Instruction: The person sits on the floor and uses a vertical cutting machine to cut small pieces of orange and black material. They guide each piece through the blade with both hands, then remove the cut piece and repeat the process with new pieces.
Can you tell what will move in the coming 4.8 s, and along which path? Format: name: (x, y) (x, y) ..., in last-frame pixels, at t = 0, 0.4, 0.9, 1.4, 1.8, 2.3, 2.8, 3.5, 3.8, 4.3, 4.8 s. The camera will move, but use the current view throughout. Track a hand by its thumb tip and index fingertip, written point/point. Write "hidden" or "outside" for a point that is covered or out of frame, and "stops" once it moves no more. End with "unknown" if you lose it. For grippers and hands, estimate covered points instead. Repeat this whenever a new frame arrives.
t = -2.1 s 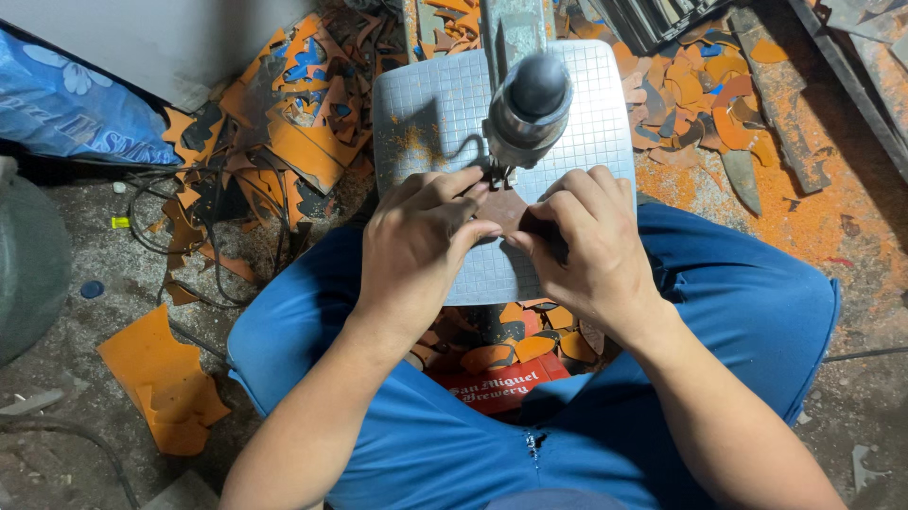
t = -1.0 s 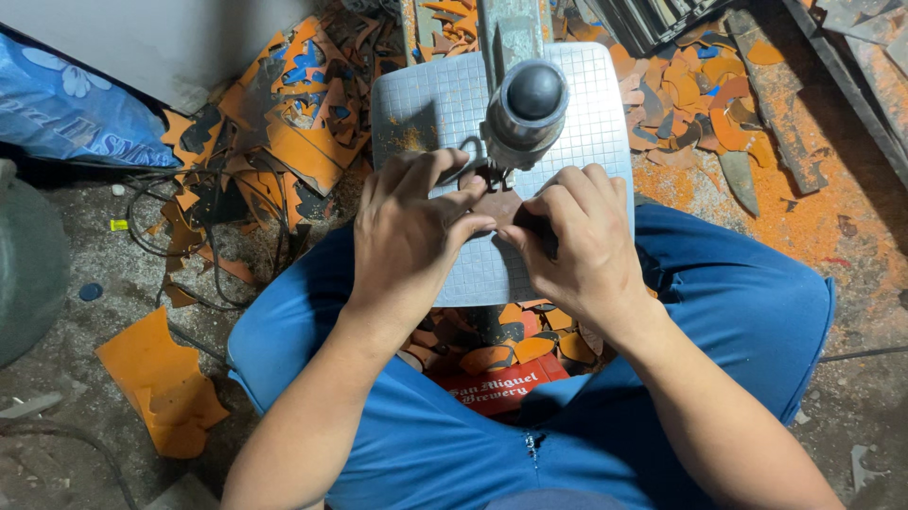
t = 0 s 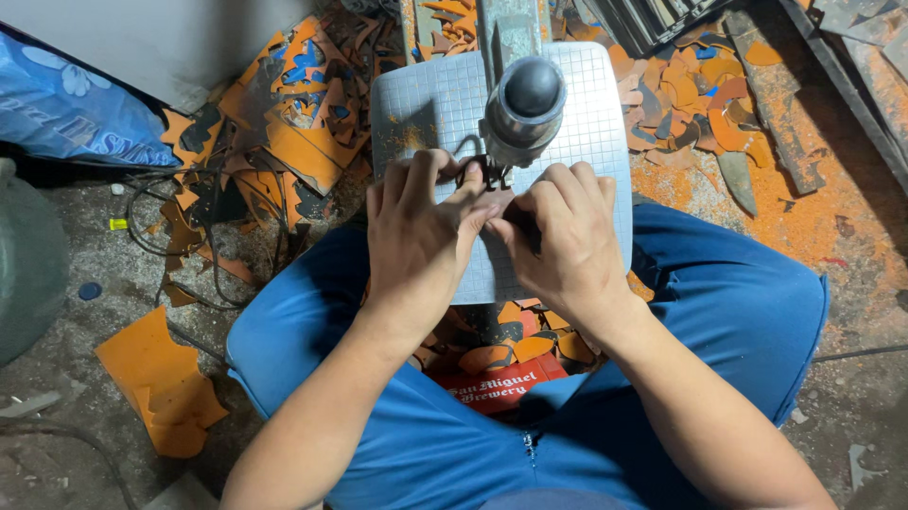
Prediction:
brown curved piece: (495, 204) (508, 211) (507, 209) (508, 210) (507, 208) (503, 205) (498, 202) (496, 198) (494, 195) (491, 190) (489, 184)
left hand: (491, 206)/(485, 172) (496, 209)/(481, 171) (493, 204)/(481, 167) (494, 203)/(478, 164) (491, 201)/(479, 158) (489, 194)/(479, 152) (489, 187)/(479, 144) (491, 181)/(478, 140) (486, 175)/(477, 138) (483, 173)/(474, 142) (483, 168)/(470, 138)
right hand: (493, 224)/(520, 211) (515, 239)/(534, 216) (510, 235)/(534, 204) (506, 226)/(552, 175) (503, 224)/(554, 170) (499, 221)/(552, 166) (494, 220)/(549, 162) (490, 216)/(546, 156) (486, 213)/(546, 152) (485, 213)/(541, 144) (484, 207)/(543, 144)

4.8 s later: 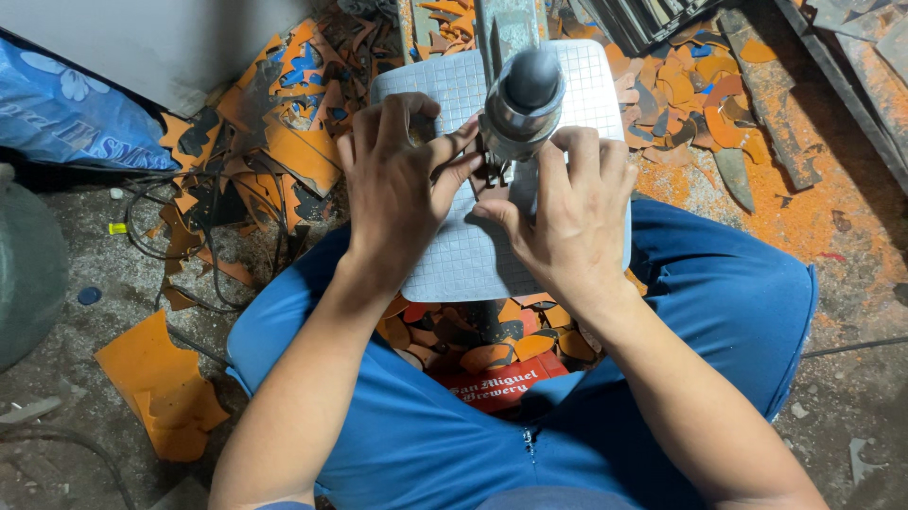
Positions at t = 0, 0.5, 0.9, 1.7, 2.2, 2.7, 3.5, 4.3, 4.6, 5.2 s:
brown curved piece: (484, 181) (482, 176) (480, 170) (480, 164) (480, 160) (480, 158) (477, 161) (474, 237) (478, 258) hidden
left hand: (477, 166)/(464, 136) (474, 157)/(466, 135) (475, 152)/(471, 121) (479, 138)/(482, 108) (479, 134)/(486, 105) (481, 135)/(488, 109) (488, 125)/(482, 108) (465, 247)/(429, 235) (467, 258)/(451, 249) (474, 295)/(462, 272)
right hand: (479, 205)/(538, 141) (478, 202)/(540, 155) (475, 199)/(540, 154) (473, 196)/(537, 139) (470, 186)/(520, 124) (466, 183)/(519, 132) (482, 223)/(535, 150) (550, 262)/(565, 254) (523, 288)/(521, 236) (816, 111)/(864, 73)

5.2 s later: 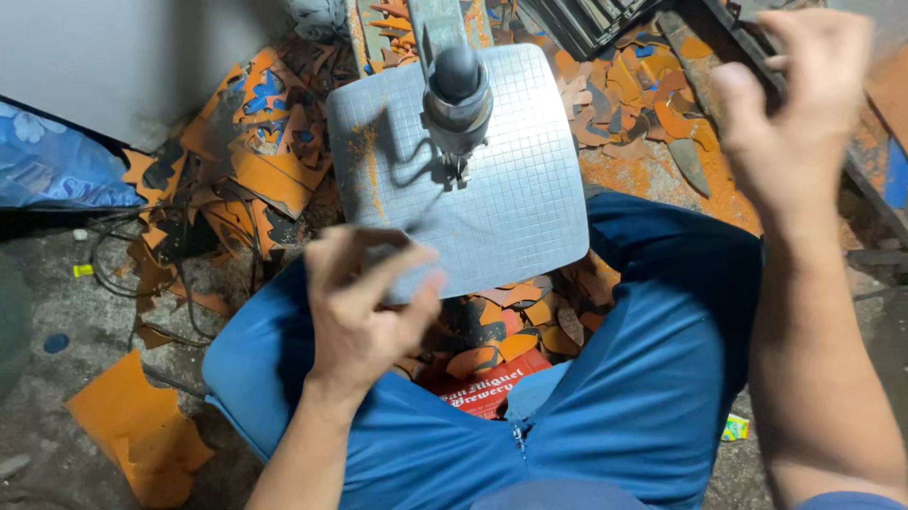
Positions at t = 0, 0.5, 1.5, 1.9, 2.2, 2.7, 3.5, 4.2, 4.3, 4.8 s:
orange crescent-shaped piece: hidden hidden hidden hidden hidden (556, 378) (486, 229) (476, 217) stops
left hand: (441, 276)/(427, 256) (510, 296)/(511, 284) (506, 294)/(499, 285) (531, 269)/(524, 265) (543, 278)/(538, 277) (517, 388)/(505, 377) (470, 252)/(441, 209) (455, 230)/(433, 197) (464, 236)/(434, 201) (466, 235)/(433, 196)
right hand: (730, 84)/(764, 47) (714, 125)/(709, 115) (620, 259)/(640, 264) (523, 496)/(536, 480) (520, 487)/(527, 464) (562, 317)/(545, 312) (514, 270)/(515, 209) (510, 256)/(497, 218) (509, 254)/(494, 216) (505, 255)/(489, 215)

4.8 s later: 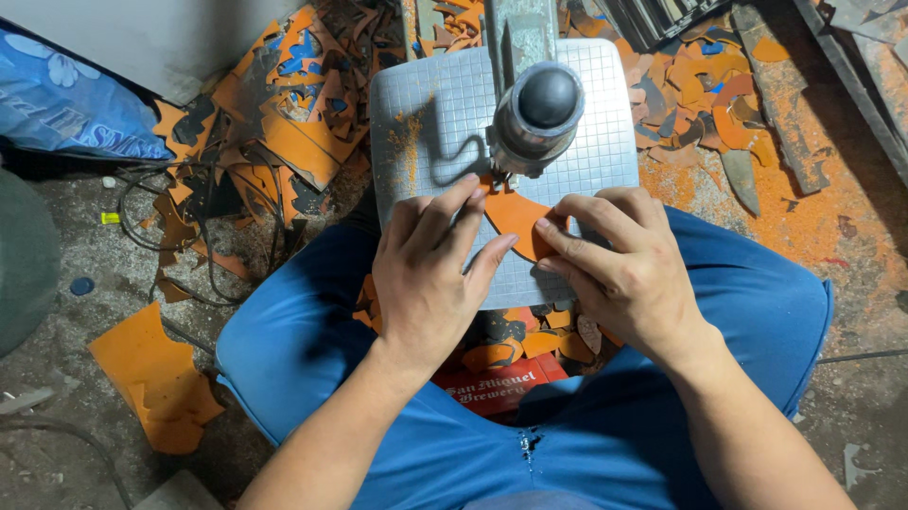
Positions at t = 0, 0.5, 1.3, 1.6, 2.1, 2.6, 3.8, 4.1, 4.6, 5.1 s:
orange crescent-shaped piece: (519, 221) (520, 218) (520, 216) (521, 216) (522, 217) (519, 215) (507, 209) (504, 207) stops
left hand: (508, 242)/(479, 197) (509, 242)/(483, 197) (521, 254)/(487, 191) (520, 250)/(487, 184) (517, 247)/(485, 183) (511, 245)/(486, 173) (491, 224)/(486, 158) (487, 216)/(487, 154) (487, 213)/(489, 144) (485, 208)/(487, 141)
right hand: (548, 268)/(538, 225) (544, 264)/(543, 228) (540, 261)/(545, 226) (539, 260)/(546, 227) (531, 257)/(564, 213) (522, 255)/(560, 212) (494, 249)/(546, 218) (486, 246)/(542, 219) (482, 241)/(539, 214) (478, 237)/(533, 153)

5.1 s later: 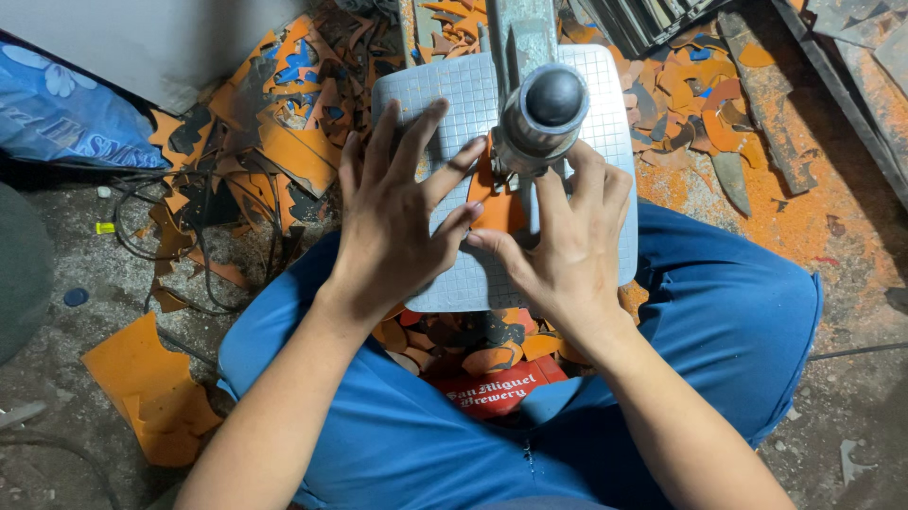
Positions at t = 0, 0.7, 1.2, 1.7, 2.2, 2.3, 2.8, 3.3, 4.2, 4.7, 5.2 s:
orange crescent-shaped piece: (494, 201) (491, 198) (483, 195) (482, 193) (480, 189) (479, 189) (476, 185) (471, 180) (472, 172) (470, 167) (470, 161)
left hand: (479, 209)/(479, 143) (478, 209)/(474, 161) (495, 234)/(465, 178) (491, 225)/(466, 175) (490, 221)/(464, 164) (489, 220)/(465, 162) (488, 214)/(470, 155) (483, 214)/(473, 147) (481, 204)/(473, 142) (478, 200)/(468, 145) (477, 199)/(465, 140)
right hand: (473, 238)/(524, 154) (467, 232)/(502, 147) (550, 211)/(545, 170) (554, 191)/(539, 169) (557, 197)/(534, 163) (557, 197)/(534, 160) (555, 194)/(533, 158) (557, 192)/(532, 156) (554, 184)/(539, 158) (556, 180)/(533, 148) (555, 177)/(531, 139)

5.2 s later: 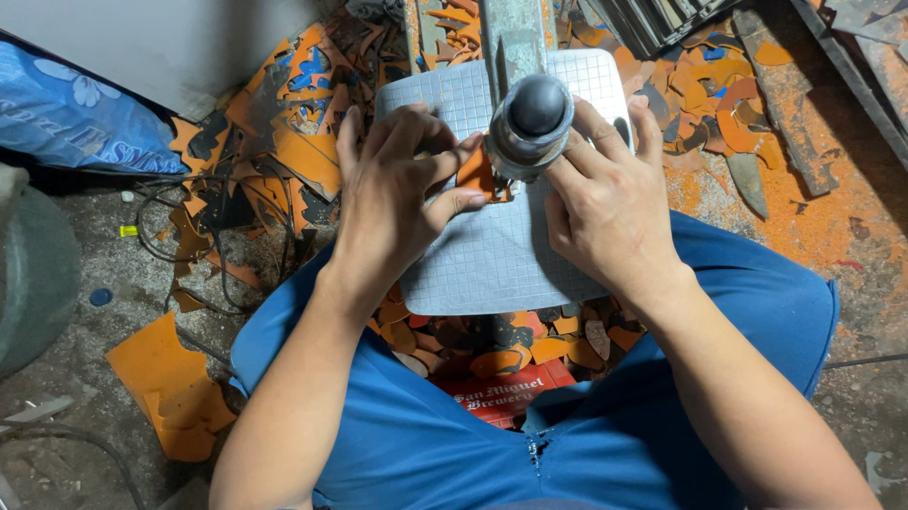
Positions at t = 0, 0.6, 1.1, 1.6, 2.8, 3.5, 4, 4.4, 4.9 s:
orange crescent-shaped piece: (477, 170) (475, 162) (472, 142) hidden hidden hidden hidden hidden hidden
orange wide curved piece: hidden hidden hidden hidden hidden (508, 277) (503, 248) (507, 236) (508, 231)
left hand: (484, 207)/(472, 149) (484, 201)/(473, 146) (475, 168)/(466, 137) (434, 175)/(421, 144) (520, 352)/(513, 345) (476, 254)/(469, 252) (499, 272)/(478, 227) (504, 266)/(481, 217) (504, 259)/(482, 214)
right hand: (561, 186)/(538, 148) (560, 182)/(542, 149) (564, 177)/(555, 123) (739, 115)/(756, 31) (715, 114)/(702, 94) (615, 210)/(596, 211) (529, 292)/(528, 245) (530, 275)/(526, 228) (533, 263)/(530, 227)

